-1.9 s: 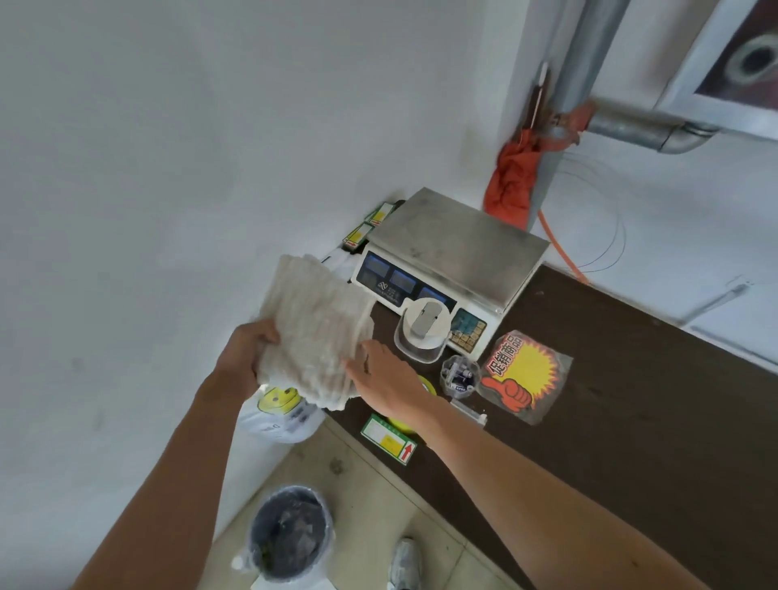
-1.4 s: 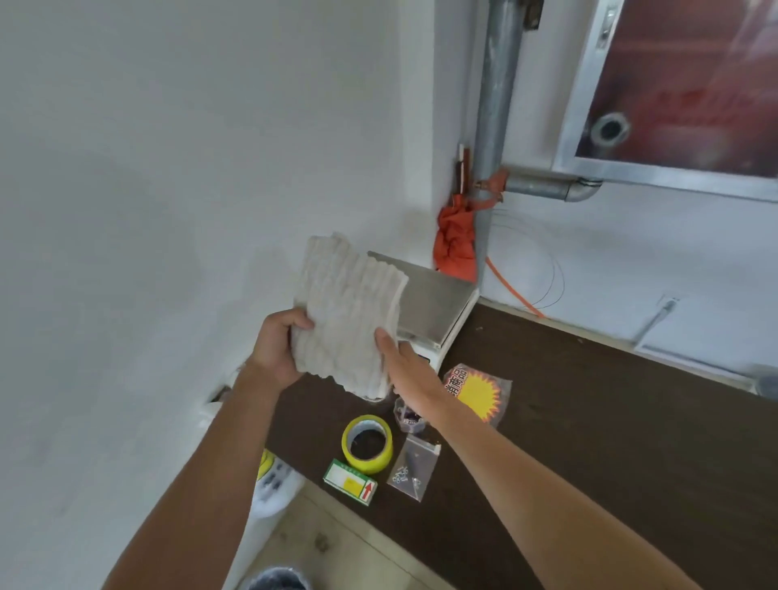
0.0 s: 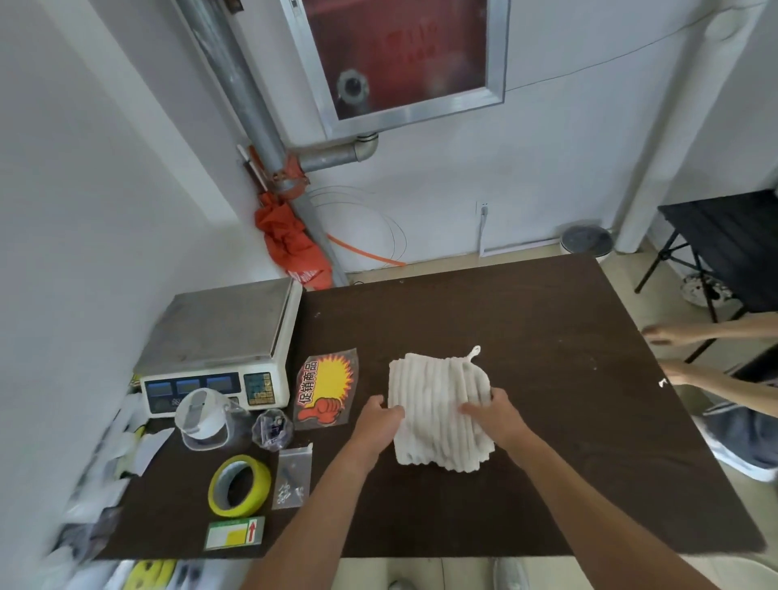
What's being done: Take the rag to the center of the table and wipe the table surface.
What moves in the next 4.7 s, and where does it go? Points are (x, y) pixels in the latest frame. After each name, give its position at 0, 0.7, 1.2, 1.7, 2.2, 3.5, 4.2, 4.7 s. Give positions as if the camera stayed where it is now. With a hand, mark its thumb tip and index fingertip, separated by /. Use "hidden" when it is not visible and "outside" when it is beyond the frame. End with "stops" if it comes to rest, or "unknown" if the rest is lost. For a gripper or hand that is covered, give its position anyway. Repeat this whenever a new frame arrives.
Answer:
white ribbed rag: (439, 410) (439, 406) (404, 393) (385, 345) (390, 302) (553, 293) (607, 352) (552, 382)
left hand: (400, 412)/(387, 397) (449, 450)/(439, 407) (433, 448)/(402, 395) (403, 392)/(381, 348) (403, 334)/(391, 304) (557, 334)/(552, 296) (594, 396)/(601, 360) (528, 429)/(542, 389)
right hand: (459, 408)/(481, 396) (451, 438)/(446, 397) (413, 424)/(402, 392) (390, 368)/(385, 342) (392, 312)/(392, 297) (555, 313)/(559, 292) (600, 386)/(613, 363) (535, 419)/(551, 397)

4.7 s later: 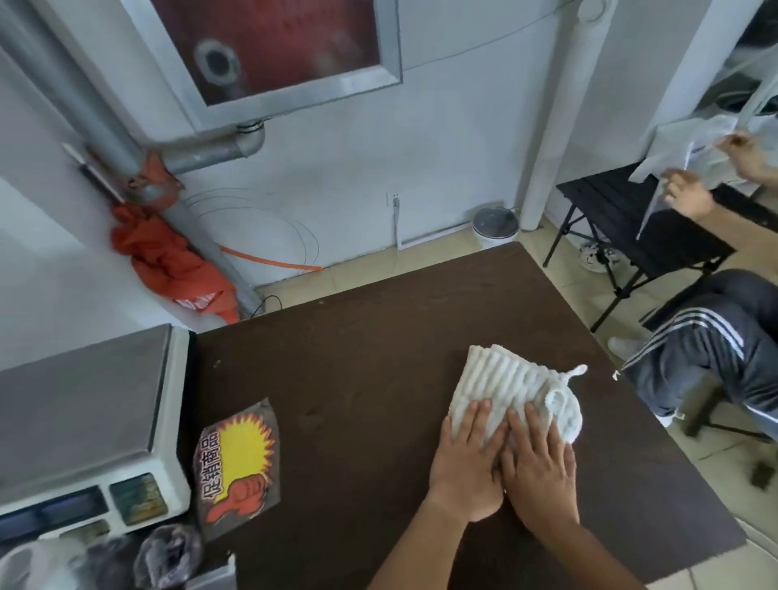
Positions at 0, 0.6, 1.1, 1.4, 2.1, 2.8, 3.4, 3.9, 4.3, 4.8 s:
white ribbed rag: (514, 401) (355, 409) (337, 410) (404, 372) (556, 387) (439, 404) (342, 492) outside outside (457, 523)
left hand: (500, 464)/(506, 413) (384, 470)/(356, 418) (367, 460)/(341, 422) (432, 416)/(401, 376) (577, 455)/(558, 398) (455, 472)/(433, 419) (369, 577)/(335, 522) outside outside outside/(468, 543)
right hand: (505, 451)/(514, 416) (360, 450)/(360, 412) (348, 439)/(340, 401) (415, 402)/(406, 367) (570, 434)/(562, 398) (448, 450)/(451, 408) (347, 540)/(346, 483) outside/(319, 574) outside (494, 568)/(459, 512)

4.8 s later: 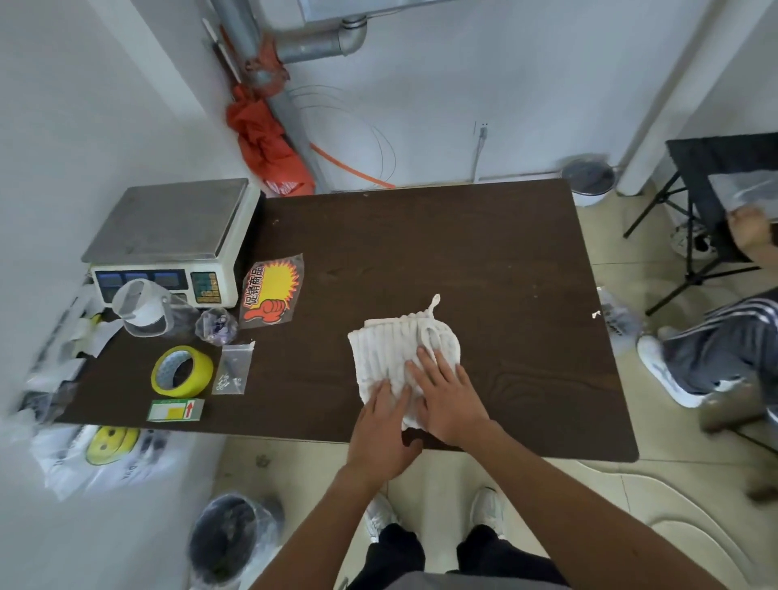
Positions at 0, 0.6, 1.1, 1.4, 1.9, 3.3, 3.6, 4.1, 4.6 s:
white ribbed rag: (404, 365) (519, 318) (583, 355) (580, 376) (496, 404) (277, 414) (278, 417) (326, 419) (378, 402)
left hand: (425, 436)/(408, 382) (528, 395)/(520, 336) (564, 442)/(570, 384) (541, 449)/(560, 411) (459, 473)/(475, 449) (305, 504)/(290, 463) (277, 449)/(260, 458) (312, 436)/(316, 438) (367, 416)/(367, 406)
right hand: (415, 395)/(410, 363) (523, 339)/(520, 304) (582, 393)/(590, 362) (572, 417)/(586, 388) (491, 449)/(507, 416) (288, 444)/(284, 402) (289, 439)/(285, 398) (351, 439)/(337, 400) (398, 414)/(392, 392)

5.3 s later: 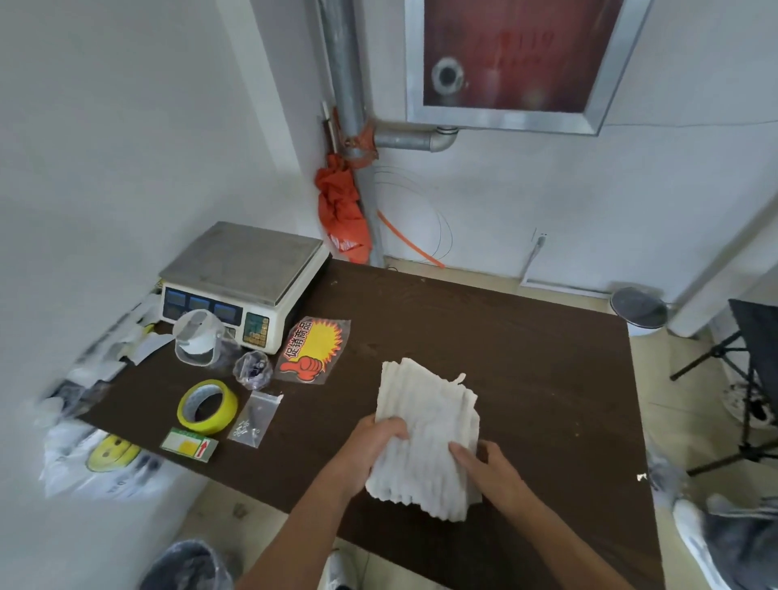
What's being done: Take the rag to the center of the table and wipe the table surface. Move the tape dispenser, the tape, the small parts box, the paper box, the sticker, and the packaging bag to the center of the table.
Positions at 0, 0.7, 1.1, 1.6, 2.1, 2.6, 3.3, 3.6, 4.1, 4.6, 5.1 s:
white ribbed rag: (424, 438) (372, 329) (371, 295) (364, 293) stops
clear container with white lid and handle: (203, 338) (203, 338) (203, 338) (203, 338) (203, 338) (203, 338) (203, 338) (203, 338) (212, 340) (208, 326) (293, 285)
left hand: (410, 438)/(413, 427) (345, 311)/(342, 311) (341, 263)/(335, 265) (338, 286)/(335, 285) (332, 301)/(334, 300) (292, 315)/(299, 315) (174, 317)/(179, 310) (155, 328)/(157, 319) (179, 329)/(187, 344) (170, 311)/(174, 321) (252, 267)/(253, 280)
right hand: (450, 442)/(474, 443) (387, 324)/(403, 328) (381, 298)/(396, 300) (378, 304)/(395, 305) (378, 317)/(385, 325) (346, 317)/(354, 319) (241, 324)/(248, 318) (203, 336)/(213, 330) (202, 346)/(212, 349) (194, 331)/(198, 324) (278, 280)/(285, 281)

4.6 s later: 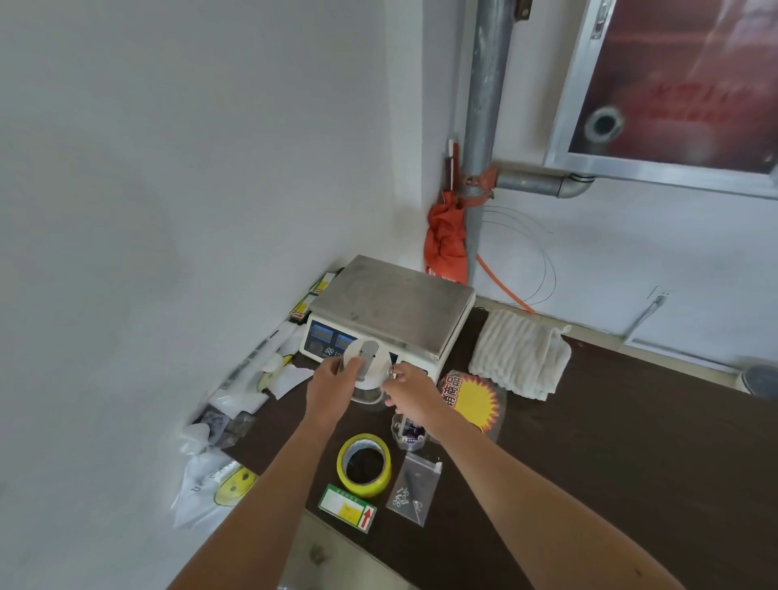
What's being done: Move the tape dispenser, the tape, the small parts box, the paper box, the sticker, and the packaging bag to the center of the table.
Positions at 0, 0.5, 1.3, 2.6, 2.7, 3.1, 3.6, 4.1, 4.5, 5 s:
clear container with white lid and handle: (367, 370) (465, 338) (694, 431) (734, 468) (756, 482) stops
yellow tape roll: (363, 465) (363, 465) (363, 465) (363, 465) (363, 465) (363, 465) (363, 465) (363, 465) (367, 464) (360, 440)
left hand: (360, 359)/(356, 368) (467, 327)/(458, 339) (752, 426)/(730, 430) (726, 447)/(683, 424) (692, 430)/(655, 412) (549, 395)/(540, 393) (378, 401)/(386, 405) (342, 447)/(345, 461) (342, 453)/(346, 462) (342, 429)/(345, 435)
right hand: (385, 386)/(383, 376) (497, 346)/(494, 345) outside/(776, 444) outside outside (603, 396)/(614, 374) (444, 410)/(447, 426) (383, 460)/(392, 469) (371, 466)/(384, 472) (365, 446)/(379, 437)

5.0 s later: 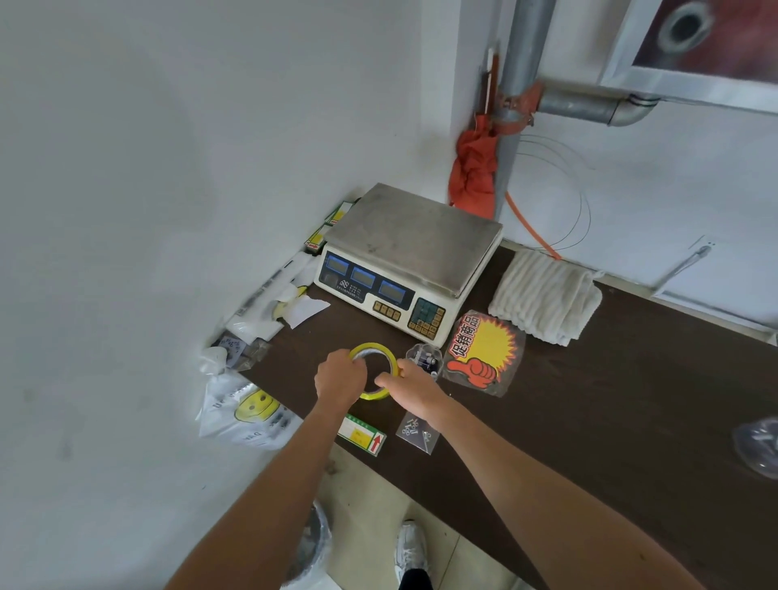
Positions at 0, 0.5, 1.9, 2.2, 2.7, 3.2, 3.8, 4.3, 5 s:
yellow tape roll: (372, 371) (435, 310) (654, 408) (657, 417) (664, 415) stops
left hand: (354, 360)/(358, 366) (422, 298)/(435, 296) (674, 400)/(632, 377) (668, 422)/(639, 400) (676, 425)/(636, 397) (589, 391)/(578, 383) (461, 365)/(468, 368) (399, 365)/(401, 352) (422, 361)/(424, 353)
right hand: (377, 377)/(391, 370) (449, 325)/(460, 313) (692, 421)/(701, 423) (702, 428)/(703, 427) (704, 431)/(710, 430) (656, 400)/(669, 392) (512, 377)/(503, 386) (453, 379)/(446, 387) (445, 368)/(442, 362)

